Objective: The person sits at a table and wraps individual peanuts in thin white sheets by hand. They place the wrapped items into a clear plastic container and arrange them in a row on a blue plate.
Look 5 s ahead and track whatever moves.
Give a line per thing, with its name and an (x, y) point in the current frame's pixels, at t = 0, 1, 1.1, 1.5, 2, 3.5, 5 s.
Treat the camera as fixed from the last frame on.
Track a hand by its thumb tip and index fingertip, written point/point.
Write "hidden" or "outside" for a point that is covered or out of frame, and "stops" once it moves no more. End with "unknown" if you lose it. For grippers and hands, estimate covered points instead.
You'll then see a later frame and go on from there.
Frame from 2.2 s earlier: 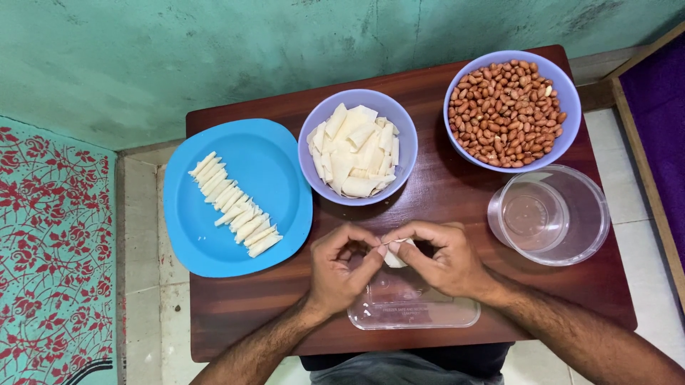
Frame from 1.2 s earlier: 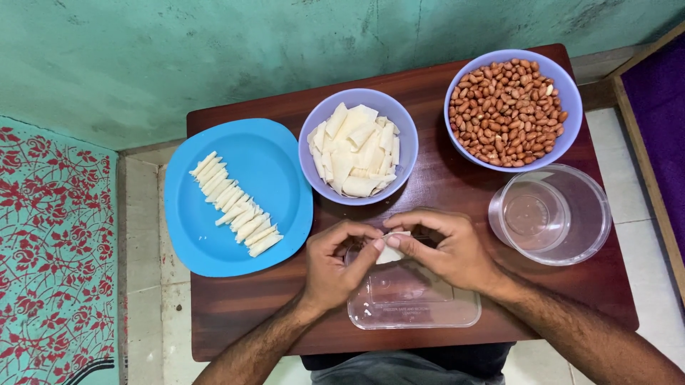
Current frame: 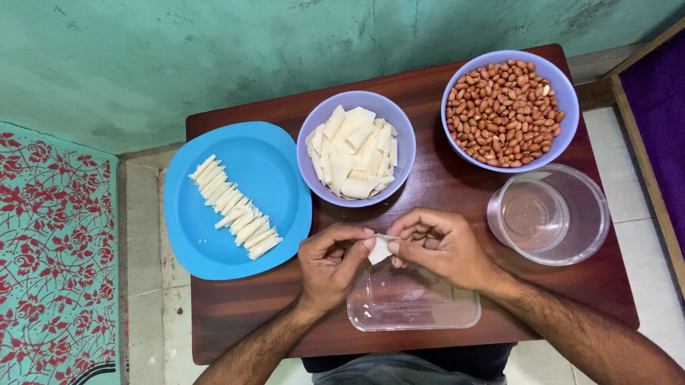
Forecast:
left hand: (373, 236)/(372, 229) (375, 239)/(371, 234) (375, 241)/(369, 236) (366, 237)/(363, 233) (389, 248)/(383, 235) (383, 252)/(379, 244) (396, 261)/(394, 254)
right hand: (393, 247)/(387, 232) (399, 239)/(396, 228) (397, 239)/(394, 229) (393, 250)/(388, 226) (394, 249)/(392, 243) (399, 251)/(396, 247) (403, 236)/(392, 223)

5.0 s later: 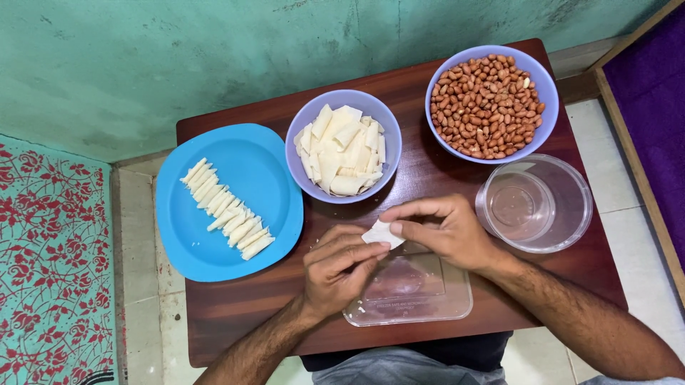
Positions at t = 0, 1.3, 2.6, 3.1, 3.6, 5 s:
thin white square sheet: (382, 235) (393, 262) (401, 285) stops
left hand: (386, 253)/(384, 246) (376, 259)/(365, 240) (394, 285)/(394, 284) (418, 236)/(414, 231) (449, 130)/(453, 112) (457, 109)/(464, 111)
right hand: (393, 228)/(382, 217) (376, 236)/(364, 222) (391, 237)/(381, 230) (473, 175)/(466, 157) (501, 140)/(512, 131) (526, 112)/(525, 113)

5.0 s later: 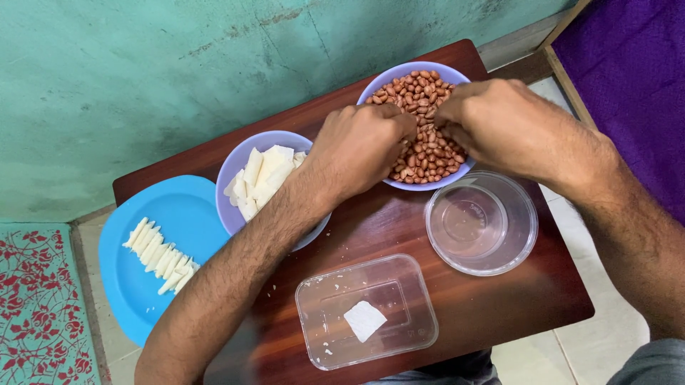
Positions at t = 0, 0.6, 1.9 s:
right hand: (458, 129)/(457, 130) (429, 163)/(416, 149) (430, 158)/(425, 149)

